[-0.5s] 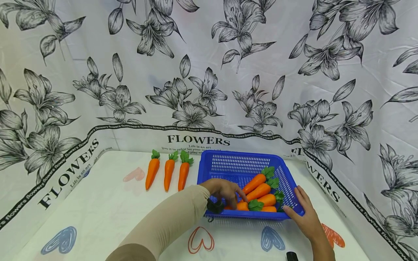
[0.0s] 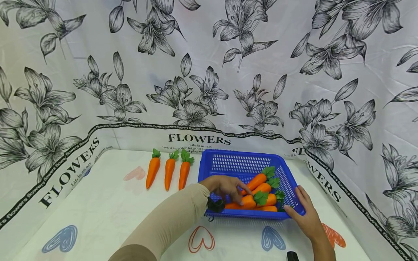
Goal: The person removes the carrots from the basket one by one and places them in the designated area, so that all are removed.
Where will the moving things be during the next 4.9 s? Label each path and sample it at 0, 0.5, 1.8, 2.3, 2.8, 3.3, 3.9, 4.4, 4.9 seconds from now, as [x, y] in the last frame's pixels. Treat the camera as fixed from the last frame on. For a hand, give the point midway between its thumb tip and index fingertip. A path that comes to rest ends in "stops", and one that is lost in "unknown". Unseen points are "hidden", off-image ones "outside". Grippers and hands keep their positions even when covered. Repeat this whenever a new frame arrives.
orange toy carrot with green leaves: [244, 203] [245, 190] [245, 175] [244, 171] [236, 166] [227, 161] [215, 157] [202, 153] [191, 148]
left hand: [244, 202] [246, 182] [241, 165] [240, 160] [231, 152] [222, 147] [209, 143] [195, 138] [184, 133]

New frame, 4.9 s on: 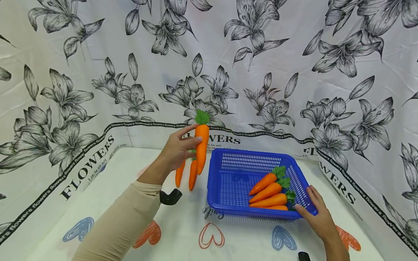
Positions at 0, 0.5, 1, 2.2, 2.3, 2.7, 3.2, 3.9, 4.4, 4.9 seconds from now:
orange toy carrot with green leaves: [202, 146] [189, 144] [175, 147] [154, 155] [154, 156] [150, 160] [150, 161] [150, 165] stops
left hand: [195, 131] [181, 129] [167, 133] [146, 145] [145, 146] [142, 151] [141, 154] [142, 159] stops

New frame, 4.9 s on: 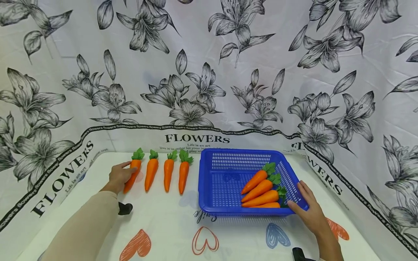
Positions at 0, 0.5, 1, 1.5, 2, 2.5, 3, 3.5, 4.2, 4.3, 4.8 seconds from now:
left hand: [126, 167] [125, 170] [123, 175] [123, 174] [116, 174] [116, 168] [130, 163] [145, 154] [182, 144] [186, 143] [205, 142]

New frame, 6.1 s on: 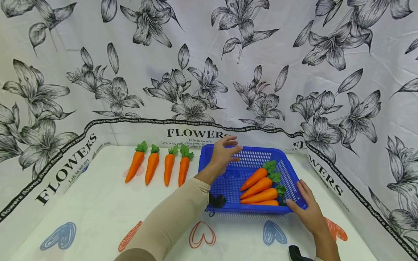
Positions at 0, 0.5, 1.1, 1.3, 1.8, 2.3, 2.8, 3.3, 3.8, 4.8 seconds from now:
orange toy carrot with green leaves: [255, 178] [255, 178] [255, 178] [255, 178] [255, 178] [255, 177] [255, 178] [254, 180] [257, 176] [261, 163]
left hand: [236, 143] [245, 146] [249, 155] [250, 160] [250, 167] [252, 175] [252, 180] [252, 181] [254, 177] [258, 161]

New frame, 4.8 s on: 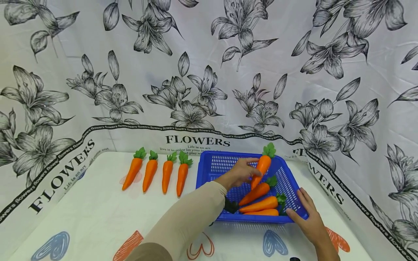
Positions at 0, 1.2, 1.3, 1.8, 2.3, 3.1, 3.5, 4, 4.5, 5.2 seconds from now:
orange toy carrot with green leaves: [261, 170] [268, 162] [269, 162] [267, 160] [267, 159] [247, 160] [233, 164] [216, 169] [199, 177] [183, 186]
left hand: [258, 168] [265, 160] [265, 160] [263, 156] [262, 156] [241, 156] [227, 159] [208, 165] [191, 172] [175, 182]

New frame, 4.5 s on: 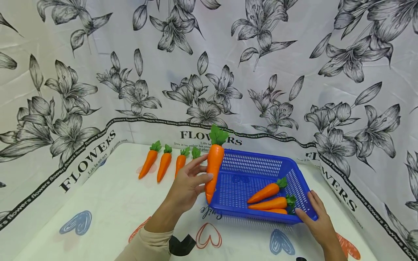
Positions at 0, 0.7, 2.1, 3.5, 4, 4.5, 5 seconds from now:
orange toy carrot with green leaves: [214, 170] [198, 177] [189, 191] [183, 214] [181, 215] stops
left hand: [205, 165] [190, 173] [181, 187] [177, 211] stops

